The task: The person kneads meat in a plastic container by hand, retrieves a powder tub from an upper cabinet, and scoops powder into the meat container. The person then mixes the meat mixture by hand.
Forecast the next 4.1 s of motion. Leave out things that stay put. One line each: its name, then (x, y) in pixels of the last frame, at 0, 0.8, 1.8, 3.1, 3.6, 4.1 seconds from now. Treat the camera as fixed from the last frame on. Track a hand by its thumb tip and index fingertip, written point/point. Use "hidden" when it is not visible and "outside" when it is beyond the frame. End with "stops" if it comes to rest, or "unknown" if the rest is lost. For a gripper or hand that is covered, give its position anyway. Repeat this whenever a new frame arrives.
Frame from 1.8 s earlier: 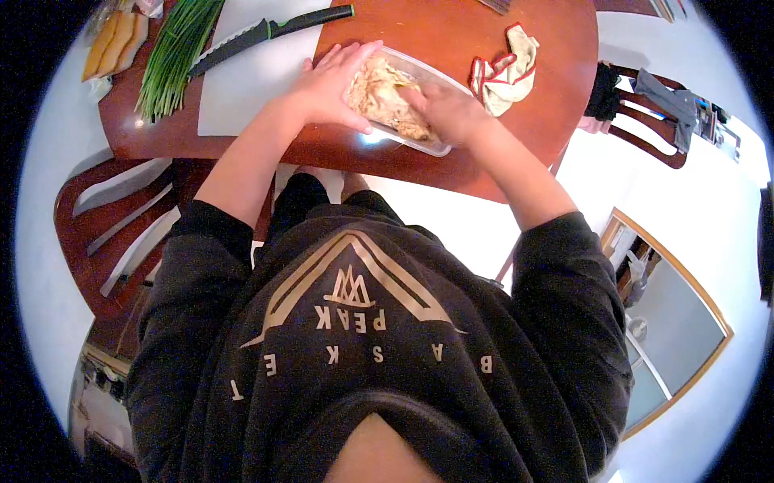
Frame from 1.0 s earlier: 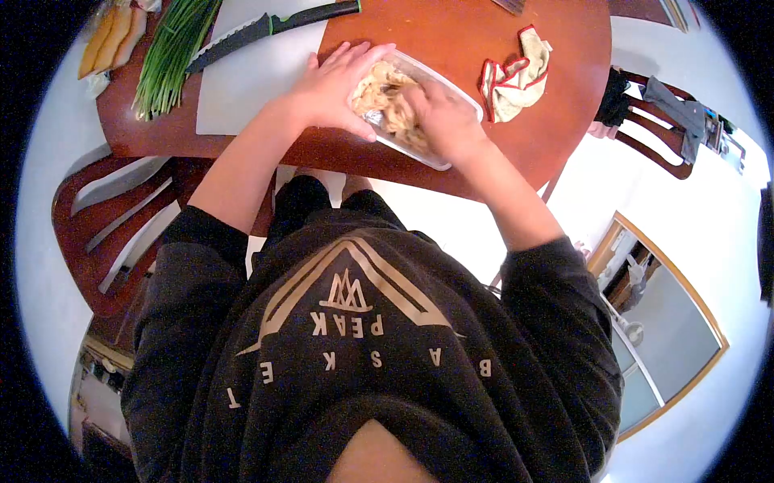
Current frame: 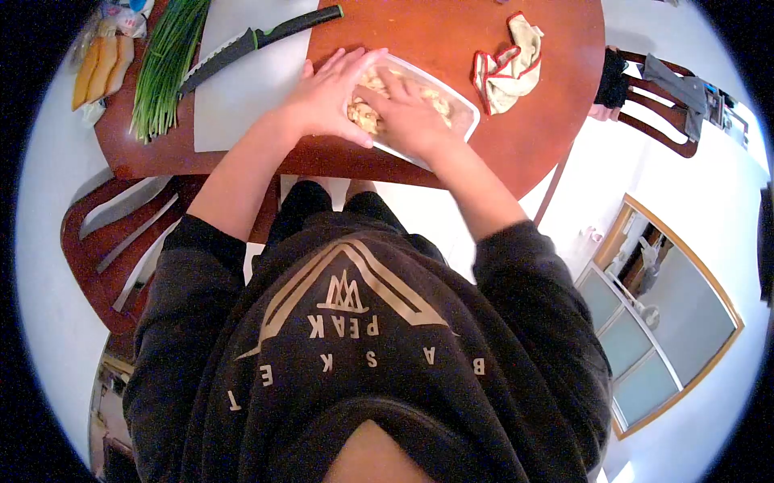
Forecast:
marinated meat pieces: (381, 106) (388, 105) (373, 107) (397, 120) (437, 159) (390, 120)
clear rectangular plastic container: (411, 112) (417, 113) (431, 121) (407, 144) (402, 180) (392, 140)
right hand: (377, 123)/(360, 90) (388, 116)/(371, 85) (377, 96)/(378, 74) (416, 127)/(410, 101) (461, 160)/(461, 105) (437, 140)/(417, 116)

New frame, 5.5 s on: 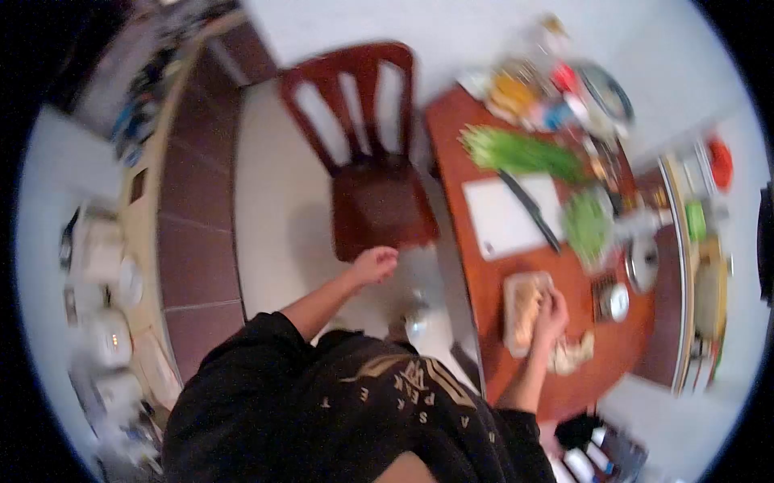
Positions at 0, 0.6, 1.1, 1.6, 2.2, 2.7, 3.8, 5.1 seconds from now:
left hand: (396, 262)/(396, 253) (90, 358)/(89, 352) unknown
right hand: (545, 295)/(546, 288) (266, 200)/(266, 188) (108, 188)/(108, 178) (97, 224)/(97, 213) (89, 218)/(90, 210) (83, 224)/(85, 220) (167, 301)/(169, 295) (576, 424)/(581, 423)

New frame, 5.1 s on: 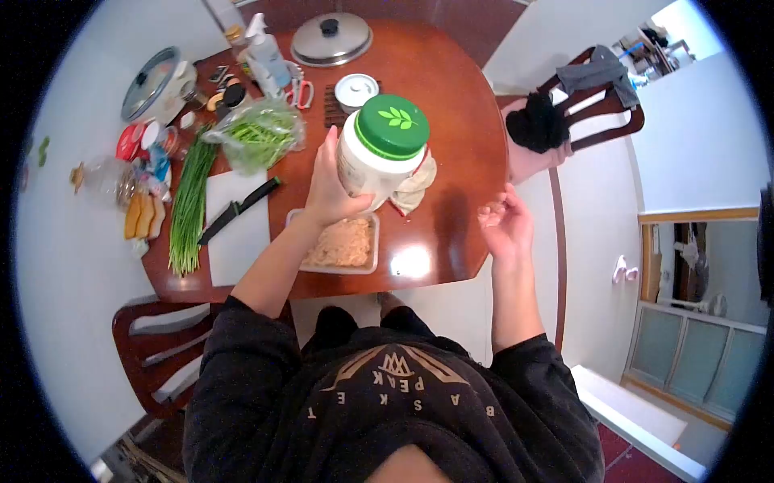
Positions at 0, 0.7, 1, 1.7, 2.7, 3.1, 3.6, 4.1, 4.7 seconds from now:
white powder tub: (373, 163) (443, 240) (453, 241) (454, 250) (441, 243) (424, 253) (426, 225) stops
green lid with leaf logo: (392, 124) (468, 247) (454, 240) (467, 255) (459, 231) (457, 246) (431, 174) (360, 149) (355, 154)
left hand: (372, 196)/(332, 129) (426, 263)/(440, 205) (424, 271)/(456, 207) (458, 279)/(474, 285) (460, 262)/(463, 207) (445, 262)/(476, 240) (430, 208)/(417, 141) (370, 163)/(353, 127) (424, 237)/(416, 236)
right hand: (508, 195)/(510, 185) (536, 192)/(538, 186) (515, 173)/(516, 167) (447, 146)/(441, 140) (426, 145)/(415, 142) (424, 145)/(415, 144) (437, 146)/(430, 145) (497, 170)/(493, 164) (507, 177)/(501, 169)

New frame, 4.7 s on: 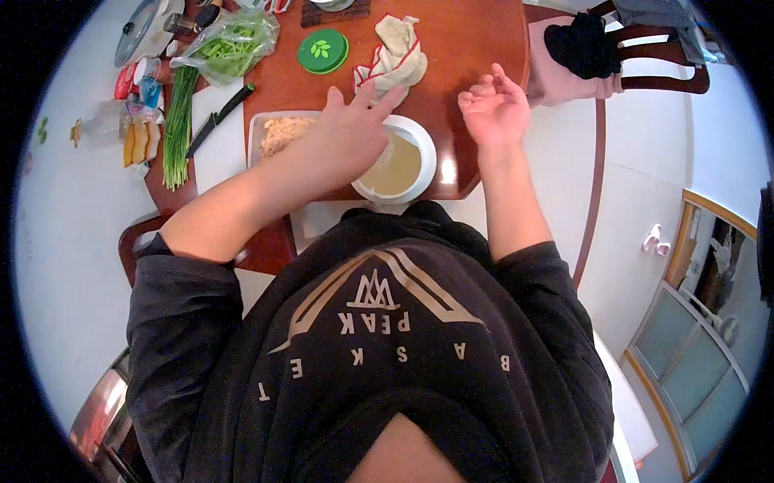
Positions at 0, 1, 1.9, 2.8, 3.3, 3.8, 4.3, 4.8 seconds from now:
white plastic scoop: hidden hidden hidden hidden hidden hidden (398, 120) (357, 111)
left hand: (368, 141)/(360, 139) (377, 133)/(377, 128) (380, 139)/(381, 133) (387, 136)/(385, 132) (392, 139)/(391, 134) (398, 137)/(400, 133) (374, 101)/(382, 99) (316, 103)/(324, 97)
right hand: (505, 78)/(498, 67) (513, 74)/(507, 63) (517, 76)/(514, 65) (511, 73)/(506, 61) (516, 72)/(508, 60) (509, 69)/(503, 58) (511, 75)/(508, 64) (520, 85)/(516, 72)

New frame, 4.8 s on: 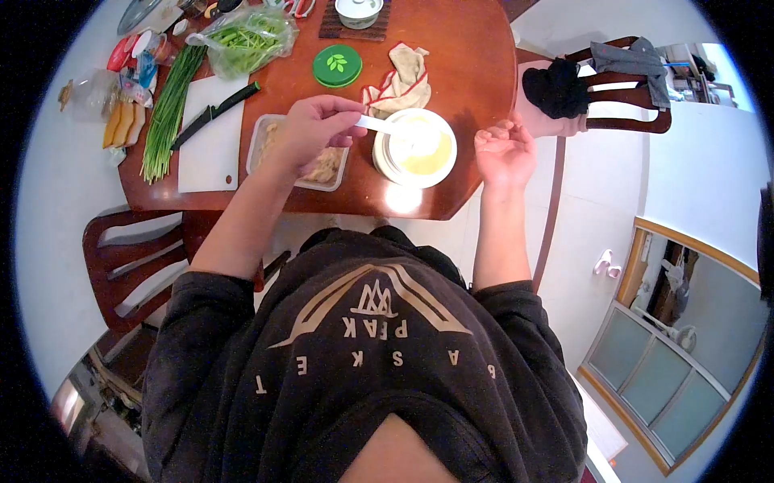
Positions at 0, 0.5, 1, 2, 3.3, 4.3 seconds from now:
white plastic scoop: (389, 128) (280, 134) (263, 156) hidden (425, 143) (302, 133)
left hand: (354, 113)/(360, 109) (250, 156)/(252, 149) (244, 181)/(244, 176) (404, 151)/(401, 149) (406, 120)/(417, 120) (253, 134)/(256, 126)
right hand: (521, 127)/(520, 116) (526, 132)/(522, 122) (524, 136)/(522, 125) (536, 125)/(537, 117) (547, 134)/(549, 126) (534, 141)/(531, 129)

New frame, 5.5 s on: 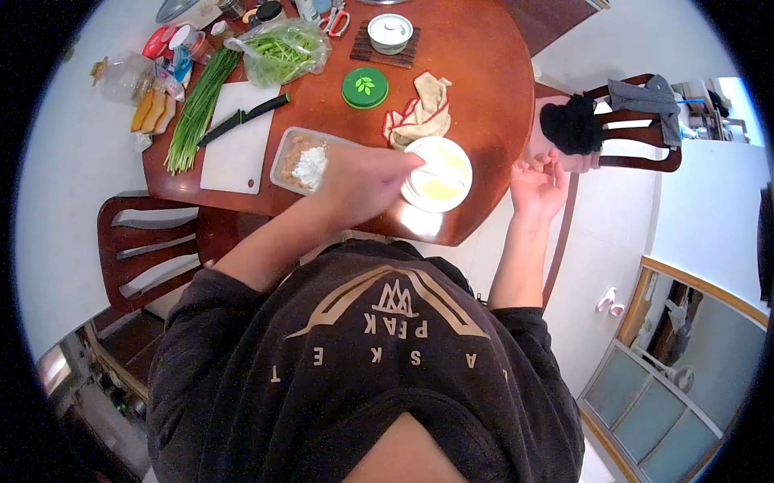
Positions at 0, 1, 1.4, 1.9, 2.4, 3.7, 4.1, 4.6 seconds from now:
white powder tub: (434, 175) (486, 54) (468, 38) stops
green lid with leaf logo: (364, 87) (364, 87) (364, 87) (422, 49) (484, 13) stops
left hand: (407, 178)/(417, 162) (498, 59)/(506, 14) (447, 46)/(430, 12) (428, 67)/(414, 18) (429, 41)/(423, 6) (288, 138)/(290, 135) stops
right hand: (556, 162)/(557, 153) (568, 177)/(569, 167) (562, 172)/(563, 162) (559, 159)/(559, 151) (536, 141)/(533, 130) (332, 173)/(319, 163) (327, 166)/(316, 164) (315, 165)/(304, 165)

